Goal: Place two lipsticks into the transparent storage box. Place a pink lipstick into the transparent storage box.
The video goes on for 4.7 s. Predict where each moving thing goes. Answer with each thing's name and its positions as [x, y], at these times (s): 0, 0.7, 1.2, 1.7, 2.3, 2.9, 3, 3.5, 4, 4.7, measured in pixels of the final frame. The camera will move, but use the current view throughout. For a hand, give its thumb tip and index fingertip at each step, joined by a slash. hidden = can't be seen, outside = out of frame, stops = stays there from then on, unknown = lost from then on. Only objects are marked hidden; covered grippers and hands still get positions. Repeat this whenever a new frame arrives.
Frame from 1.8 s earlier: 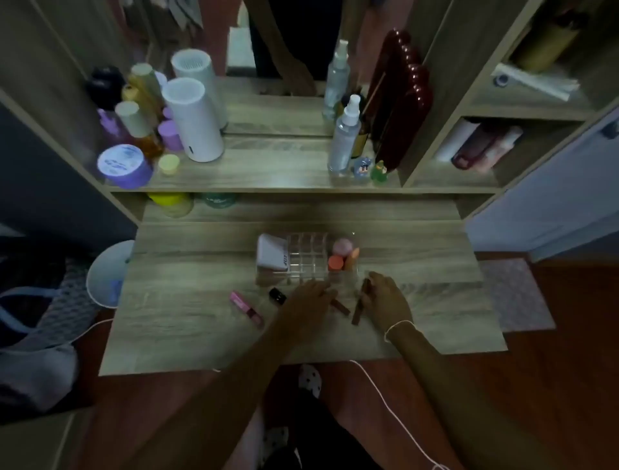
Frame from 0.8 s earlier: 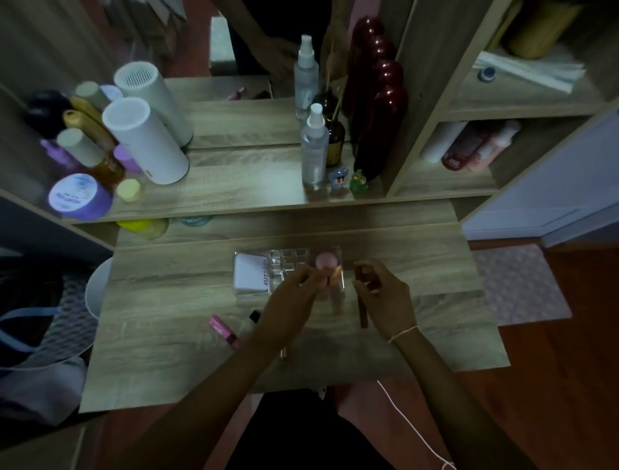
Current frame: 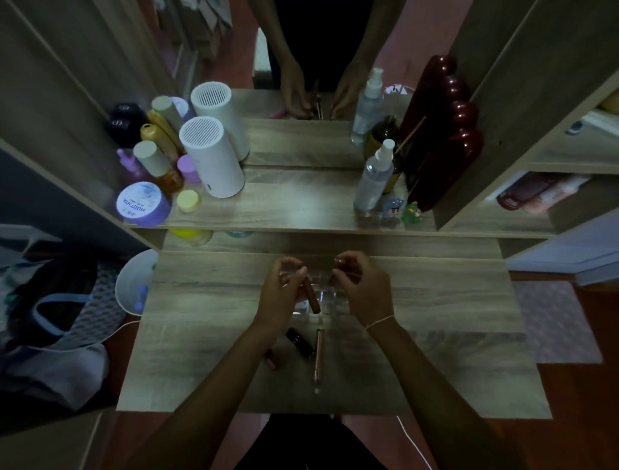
reddish-brown lipstick tube: [310, 295] [306, 279] [315, 274] stops
pink lipstick: [269, 359] [269, 359] [269, 359] [269, 359] [269, 359] [269, 359] [269, 359] [269, 359] [254, 349] [275, 322]
slim gold cosmetic tube: [318, 359] [318, 359] [318, 359] [318, 359] [318, 359] [318, 359] [318, 359] [318, 359] [327, 351] [347, 340]
left hand: [303, 270]/[303, 265] [316, 280]/[318, 272] [314, 274]/[318, 265] [315, 280]/[313, 267] [313, 284]/[313, 268] [297, 292]/[289, 269] [288, 299]/[279, 277] [271, 345]/[255, 327] [269, 344]/[249, 329] [290, 321]/[283, 303]
right hand: [336, 272]/[338, 258] [331, 278]/[330, 266] [330, 277]/[330, 264] [330, 281]/[333, 270] [332, 281]/[332, 271] [333, 303]/[345, 275] [333, 315]/[342, 290] [317, 359]/[321, 341] [321, 360]/[329, 328] [339, 351]/[338, 325]

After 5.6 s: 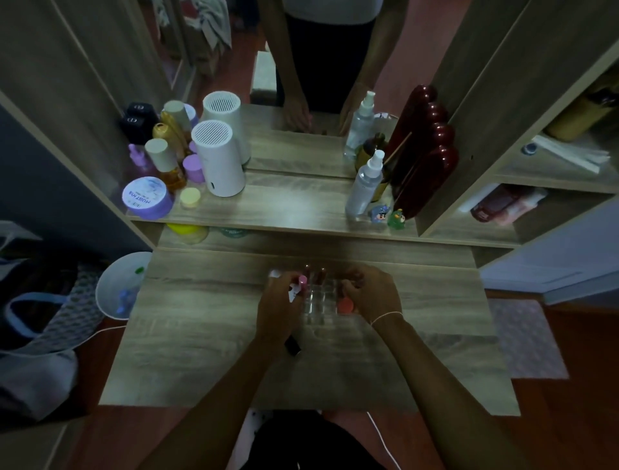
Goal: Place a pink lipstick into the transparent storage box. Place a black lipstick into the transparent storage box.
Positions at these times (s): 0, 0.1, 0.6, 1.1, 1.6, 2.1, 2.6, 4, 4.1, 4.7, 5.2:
slim gold cosmetic tube: [348, 281] [347, 280] [340, 277] stops
black lipstick: [291, 345] [291, 345] [291, 345] [291, 345] [291, 345] [291, 345] [295, 341] [326, 286] stops
left hand: [304, 287]/[303, 282] [304, 286]/[303, 281] [305, 287]/[303, 284] [304, 292]/[301, 284] [287, 303]/[291, 291] [257, 337]/[255, 314] [262, 356]/[261, 324] [277, 350]/[263, 312] stops
right hand: [344, 281]/[343, 276] [341, 281]/[342, 276] [335, 283]/[337, 276] [334, 282]/[337, 273] [335, 289]/[340, 272] [288, 339]/[293, 329] [294, 348]/[296, 321] [317, 298]/[324, 291] [317, 299]/[325, 288] [309, 296]/[321, 294] [311, 296]/[321, 294]

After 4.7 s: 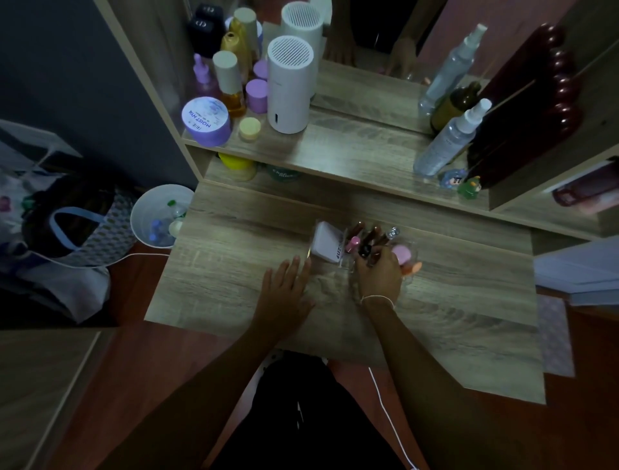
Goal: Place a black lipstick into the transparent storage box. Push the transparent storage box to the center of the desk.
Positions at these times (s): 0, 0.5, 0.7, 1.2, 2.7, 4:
left hand: [314, 302]/[305, 263] [314, 303]/[305, 263] [314, 302]/[304, 264] [315, 301]/[302, 266] [340, 293]/[320, 256] [413, 297]/[408, 260]
right hand: [356, 254]/[367, 254] [357, 254]/[368, 254] [358, 259]/[370, 258] [355, 279]/[360, 271] [398, 303]/[423, 281] [481, 301]/[509, 285]

